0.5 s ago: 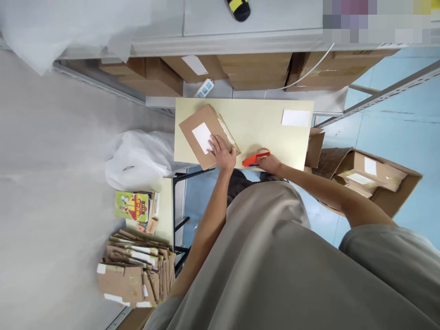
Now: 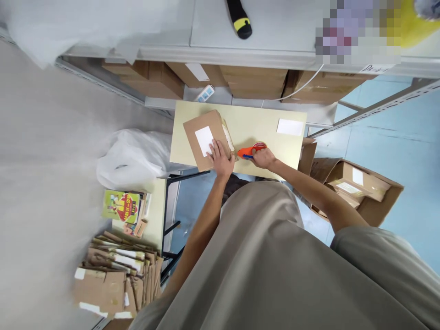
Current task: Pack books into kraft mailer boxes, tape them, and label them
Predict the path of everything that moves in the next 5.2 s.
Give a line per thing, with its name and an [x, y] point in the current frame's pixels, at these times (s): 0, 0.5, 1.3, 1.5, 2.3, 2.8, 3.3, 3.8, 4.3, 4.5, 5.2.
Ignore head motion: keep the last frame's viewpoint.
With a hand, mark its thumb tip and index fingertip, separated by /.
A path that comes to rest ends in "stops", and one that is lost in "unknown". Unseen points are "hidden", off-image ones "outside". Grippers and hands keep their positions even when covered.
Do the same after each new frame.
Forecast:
kraft mailer box: [208, 140] [208, 142] [203, 142] [203, 142] [206, 140] [205, 143] [206, 135] [231, 138] [236, 142] [236, 141] [231, 123]
orange and blue tape dispenser: [252, 151] [260, 137] outside [283, 1] stops
left hand: [231, 154]/[219, 140] [231, 156]/[219, 142] [254, 87]/[261, 59] [231, 124]/[231, 108] [222, 155]/[222, 146] [218, 115]/[216, 110] [206, 98]/[201, 112] [214, 134]/[214, 138] [217, 137]/[217, 143] [217, 136]/[215, 144] [213, 138]/[209, 139]
right hand: [249, 158]/[255, 152] [258, 141]/[266, 140] [281, 13]/[280, 2] [260, 68]/[260, 50] [231, 169]/[235, 165] [235, 164]/[233, 165] [242, 150]/[235, 155] [259, 134]/[261, 146] [262, 141]/[264, 152] [263, 141]/[264, 153] [256, 141]/[254, 135]

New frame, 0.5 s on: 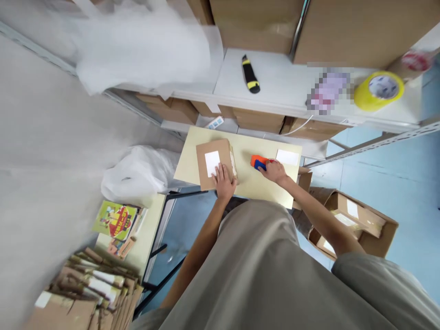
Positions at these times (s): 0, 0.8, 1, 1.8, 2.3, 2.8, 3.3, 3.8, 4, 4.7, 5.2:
kraft mailer box: [215, 164] [213, 165] [213, 165] [214, 162] [213, 165] [215, 159] [237, 163] [241, 167] [241, 166] [237, 150] [238, 155]
orange and blue tape dispenser: [261, 164] [282, 73] [283, 77] stops
left hand: [234, 178]/[225, 165] [260, 128]/[267, 110] [238, 152]/[239, 139] [226, 177]/[227, 169] [226, 142]/[225, 138] [219, 129]/[213, 139] [221, 158]/[221, 161] [224, 161]/[222, 166] [224, 160]/[221, 166] [220, 161]/[216, 161] [216, 160]/[214, 153]
right hand: [260, 167]/[267, 166] [282, 84]/[281, 77] [265, 115]/[266, 103] [232, 191]/[237, 188] [237, 186]/[235, 187] [245, 174]/[238, 178] [261, 162]/[262, 172] [263, 168]/[264, 177] [264, 168]/[264, 178] [257, 167]/[256, 162] [272, 172]/[270, 167]

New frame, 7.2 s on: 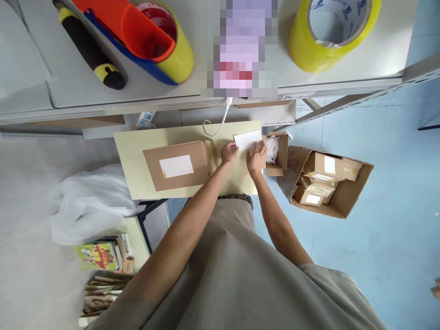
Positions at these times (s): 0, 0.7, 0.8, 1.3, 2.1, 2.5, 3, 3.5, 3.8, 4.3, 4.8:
white shipping label: [247, 139] [250, 140] [256, 140] [263, 138] [267, 152] [241, 172] [212, 188] [197, 209] [216, 202] [323, 193] [318, 196]
stack of white labels: [247, 140] [237, 140] [238, 140] [238, 141] [241, 143] stops
label backing paper: hidden hidden hidden hidden hidden hidden hidden hidden [226, 176] [242, 160] [266, 157]
left hand: [238, 148]/[238, 144] [243, 138]/[248, 138] [245, 142]/[251, 137] [250, 154]/[256, 138] [251, 158]/[251, 151] [225, 190]/[223, 190] [202, 212]/[201, 212] [206, 213]/[208, 216] [216, 206]/[215, 207] [230, 171]/[230, 172] [274, 165]/[274, 167]
right hand: [250, 151]/[255, 142] [247, 143]/[251, 134] [257, 139]/[260, 133] [273, 135]/[270, 139] [284, 153]/[278, 162] [265, 167]/[267, 179] [233, 177]/[239, 185] [207, 218]/[205, 218] [228, 210]/[229, 211] [338, 213]/[325, 210] [336, 210]/[323, 208]

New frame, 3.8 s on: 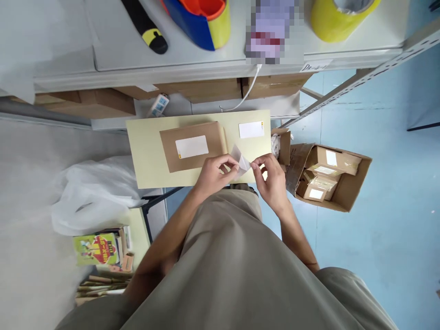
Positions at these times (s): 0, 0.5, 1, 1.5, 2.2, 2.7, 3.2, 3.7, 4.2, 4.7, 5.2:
white shipping label: [241, 159] [338, 150] [331, 159] [330, 168] [289, 160] [243, 164] [166, 169] [151, 172] [166, 164] [186, 156] [192, 147]
label backing paper: [238, 158] [249, 150] [272, 147] [288, 139] [278, 147] [278, 147] hidden hidden hidden hidden hidden
left hand: [238, 167]/[237, 170] [242, 151]/[242, 153] [284, 146]/[283, 148] [292, 151]/[291, 148] [284, 161]/[273, 161] [227, 167]/[224, 167] [142, 177]/[154, 176] [118, 183]/[135, 181] [143, 170]/[155, 171] [170, 159]/[174, 161] [177, 151]/[182, 154]
right hand: [254, 164]/[252, 168] [355, 163]/[340, 169] [350, 168]/[336, 173] [341, 176]/[328, 179] [286, 167]/[282, 172] [224, 178]/[225, 178] [198, 171]/[206, 172] [169, 173]/[183, 173] [181, 169]/[193, 172] [198, 158]/[207, 163] [207, 148]/[210, 152]

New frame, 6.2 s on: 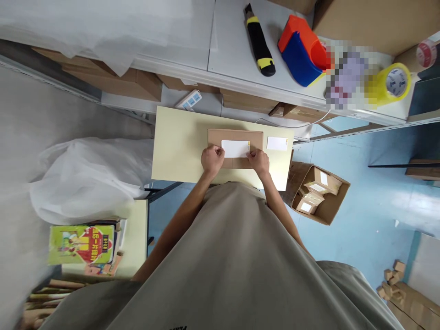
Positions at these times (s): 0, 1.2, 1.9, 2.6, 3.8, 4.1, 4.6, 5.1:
kraft mailer box: [235, 148] [235, 148] [235, 148] [235, 148] [247, 172] [250, 179] [264, 208] [290, 217]
left hand: [221, 150]/[222, 152] [220, 150]/[222, 152] [222, 153]/[221, 157] [221, 152]/[221, 156] [229, 175]/[226, 171] [237, 186]/[234, 183] [253, 221]/[249, 216] [292, 228]/[288, 225]
right hand: [248, 154]/[248, 157] [227, 152]/[228, 154] [222, 144]/[228, 149] [239, 154]/[242, 160] [280, 175]/[276, 168] [279, 191]/[278, 180] [297, 232]/[295, 220] [330, 243]/[325, 234]

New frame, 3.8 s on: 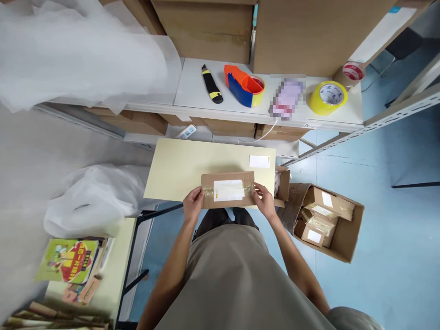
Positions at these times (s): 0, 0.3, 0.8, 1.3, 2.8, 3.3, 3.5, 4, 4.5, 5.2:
kraft mailer box: [228, 190] [232, 197] [249, 231] [286, 245] [363, 257] [349, 230] [349, 230] [349, 230] [349, 230] hidden
left hand: [203, 190]/[202, 187] [209, 201]/[209, 199] [223, 241]/[223, 235] [274, 254]/[272, 250] [424, 281]/[425, 270] [394, 263]/[392, 254] [374, 259]/[373, 252] [327, 259]/[325, 252] [210, 316]/[212, 305] outside/[79, 328]
right hand: [253, 189]/[252, 183] [251, 206]/[255, 196] [275, 258]/[277, 244] [328, 279]/[323, 268] [402, 305]/[389, 298] [392, 291]/[384, 289] [394, 282]/[382, 278] [371, 257]/[358, 246] [245, 289]/[244, 268] [79, 279]/[99, 263]

